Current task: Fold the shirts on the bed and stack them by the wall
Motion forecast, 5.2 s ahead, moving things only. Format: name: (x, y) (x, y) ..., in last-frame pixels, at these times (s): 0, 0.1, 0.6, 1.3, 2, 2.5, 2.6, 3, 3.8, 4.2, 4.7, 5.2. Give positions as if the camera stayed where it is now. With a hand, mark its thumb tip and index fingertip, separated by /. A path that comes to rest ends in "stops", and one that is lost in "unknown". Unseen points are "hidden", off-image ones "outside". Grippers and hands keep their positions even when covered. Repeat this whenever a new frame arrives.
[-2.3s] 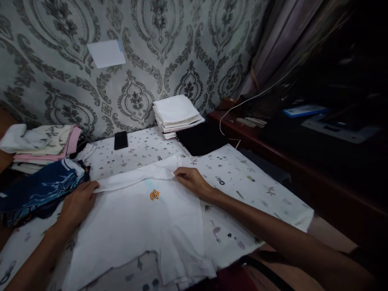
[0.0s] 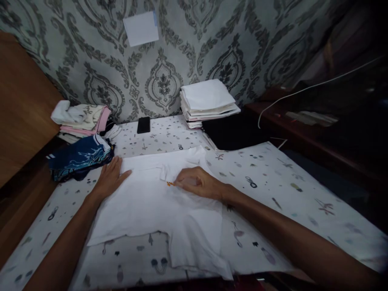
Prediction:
white T-shirt with orange print: (161, 202) (160, 200) (164, 198) (167, 197) (167, 198) (165, 199) (165, 198) (165, 196) (164, 197) (165, 198) (162, 197) (159, 197)
left hand: (128, 171)/(120, 160) (129, 170)/(122, 159) (189, 160)/(188, 150) (200, 163)/(198, 151) (199, 167)/(196, 150) (127, 170)/(120, 159) (124, 172)/(118, 160) (114, 159)/(116, 159) (112, 156)/(114, 160) (113, 157)/(112, 159) (138, 170)/(134, 158) (106, 198)/(105, 180)
right hand: (177, 184)/(175, 188) (181, 171)/(176, 171) (203, 150)/(198, 150) (202, 151)/(198, 148) (193, 156)/(192, 147) (191, 160)/(189, 150) (192, 160)/(191, 150) (183, 157)/(185, 150) (183, 159)/(183, 148) (183, 159)/(183, 148) (170, 183)/(162, 173) (214, 223)/(199, 205)

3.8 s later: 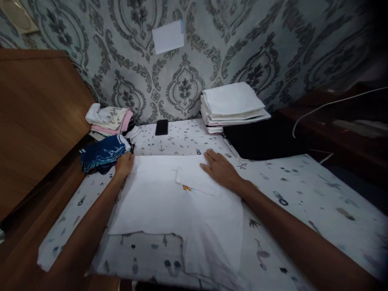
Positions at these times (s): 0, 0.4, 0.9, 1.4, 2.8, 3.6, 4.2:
white T-shirt with orange print: (179, 200) (179, 202) (177, 200) (175, 200) (171, 187) (173, 179) (175, 178)
left hand: (133, 155)/(134, 159) (133, 156)/(132, 158) (155, 171)/(152, 159) (126, 194)/(125, 177) (122, 195)/(124, 195) (132, 177)/(130, 178) (136, 172)/(132, 168)
right hand: (201, 164)/(201, 153) (201, 164)/(201, 153) (187, 187)/(178, 176) (234, 237)/(218, 215) (215, 193)/(217, 197) (207, 166)/(205, 161) (222, 165)/(217, 162)

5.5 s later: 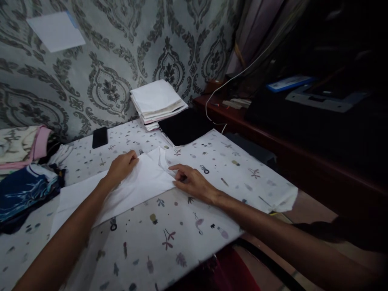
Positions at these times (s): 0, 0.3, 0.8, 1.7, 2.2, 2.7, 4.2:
white T-shirt with orange print: (124, 188) (123, 189) (121, 191) (110, 192) (114, 190) (113, 194) (125, 187)
left hand: (137, 159)/(136, 162) (136, 158)/(135, 160) (136, 159)/(135, 160) (146, 202)/(143, 179) (132, 209)/(127, 183) (89, 223)/(89, 199) (64, 192)/(71, 183)
right hand: (175, 182)/(168, 171) (177, 173)/(171, 167) (173, 183)/(178, 190) (131, 172)/(129, 168) (125, 179)/(122, 173) (119, 187)/(118, 176) (99, 204)/(96, 190)

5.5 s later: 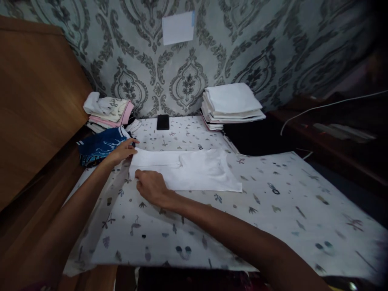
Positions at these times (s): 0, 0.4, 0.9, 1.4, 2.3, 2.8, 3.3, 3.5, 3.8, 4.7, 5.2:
white T-shirt with orange print: (183, 171) (198, 171) (199, 170) (199, 169) (198, 172) (188, 171) (188, 171) (188, 172) (191, 173) (199, 171) (196, 169)
left hand: (138, 152)/(140, 145) (173, 145)/(171, 145) (178, 151)/(179, 151) (180, 146)/(176, 148) (180, 173)/(180, 160) (167, 148)/(169, 147) (168, 148)/(167, 152) (167, 150)/(169, 148) (179, 167)/(178, 156) (179, 183)/(181, 176) (161, 148)/(164, 145)
right hand: (142, 181)/(137, 180) (173, 184)/(172, 181) (183, 186)/(181, 182) (181, 178)/(178, 169) (187, 152)/(182, 152) (177, 147)/(175, 149) unknown

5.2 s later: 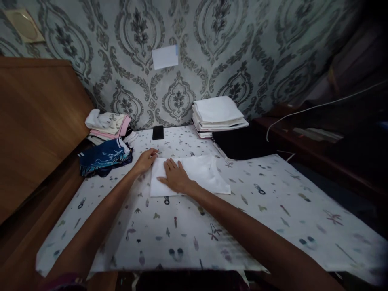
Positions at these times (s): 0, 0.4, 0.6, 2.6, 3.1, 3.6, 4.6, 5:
white T-shirt with orange print: (188, 174) (188, 174) (189, 175) (210, 172) (201, 170) (200, 170) (210, 174) (216, 176)
left hand: (155, 155)/(158, 153) (160, 155)/(161, 156) (162, 153)/(161, 157) (205, 163)/(206, 157) (211, 145)/(203, 150) (211, 147)/(202, 149) (213, 152)/(209, 154) (218, 172)/(216, 168)

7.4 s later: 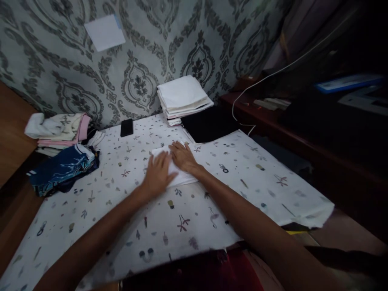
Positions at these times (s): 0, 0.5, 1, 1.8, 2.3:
white T-shirt with orange print: (174, 166) (176, 168) (191, 147) (207, 118) hidden
left hand: (173, 168)/(170, 155) (165, 171)/(161, 171) (175, 144)/(171, 142) (188, 113)/(186, 115) (115, 153)/(116, 150)
right hand: (172, 152)/(169, 147) (169, 153)/(169, 144) (203, 127)/(208, 128) (218, 112)/(220, 106) unknown

